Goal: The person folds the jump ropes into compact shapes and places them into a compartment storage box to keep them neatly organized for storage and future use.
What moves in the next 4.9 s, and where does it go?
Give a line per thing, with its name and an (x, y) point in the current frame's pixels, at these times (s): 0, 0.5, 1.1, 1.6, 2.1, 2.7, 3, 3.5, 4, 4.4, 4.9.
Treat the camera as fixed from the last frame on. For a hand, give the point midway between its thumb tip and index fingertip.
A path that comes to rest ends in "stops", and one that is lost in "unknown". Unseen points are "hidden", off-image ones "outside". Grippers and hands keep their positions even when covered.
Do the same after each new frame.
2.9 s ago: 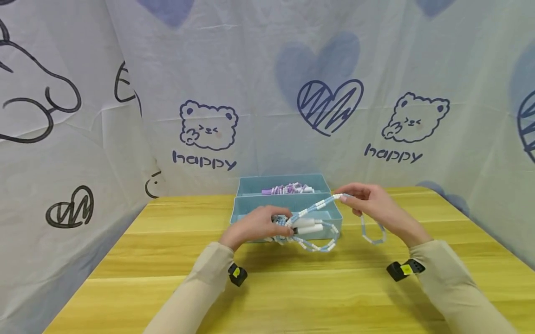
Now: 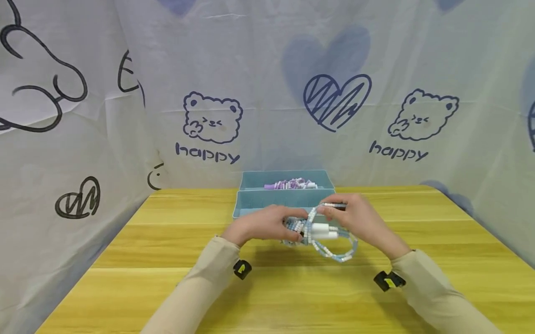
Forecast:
blue and white beaded jump rope: (301, 229) (305, 226) (296, 212) (296, 203) (294, 202) (287, 203) (289, 197) (300, 200) (311, 197) (317, 189) (303, 184)
left hand: (304, 226) (311, 209) (302, 202) (298, 199) (297, 194) (287, 188) (286, 184) (298, 188) (302, 182) (308, 212) (308, 201)
right hand: (314, 209) (326, 205) (322, 205) (329, 197) (321, 198) (318, 198) (321, 195) (307, 209) (322, 197) (328, 193) (311, 197)

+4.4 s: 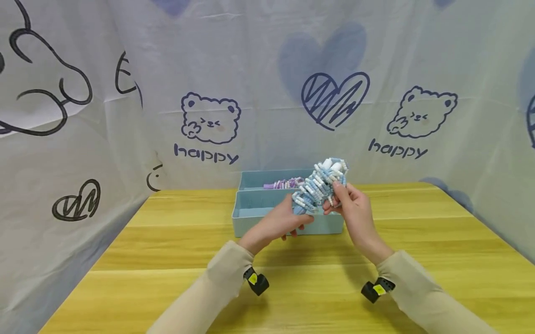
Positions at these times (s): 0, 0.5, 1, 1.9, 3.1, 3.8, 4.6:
blue and white beaded jump rope: (316, 188) (302, 183) (299, 182) (298, 180) (287, 180) (279, 187) (286, 196)
left hand: (308, 211) (307, 200) (303, 199) (305, 198) (291, 198) (277, 204) (278, 215)
right hand: (327, 192) (310, 196) (301, 202) (299, 208) (300, 213) (309, 182) (311, 184)

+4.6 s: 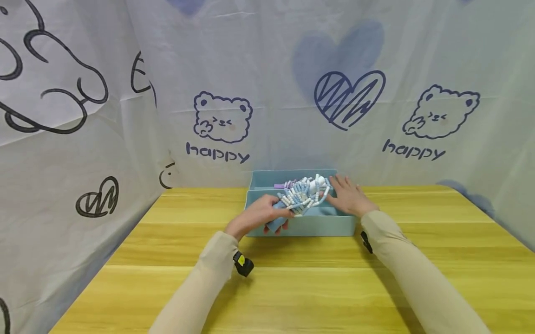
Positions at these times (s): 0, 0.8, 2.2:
blue and white beaded jump rope: (297, 197) (298, 192) (306, 208)
left hand: (289, 215) (281, 193) (289, 210)

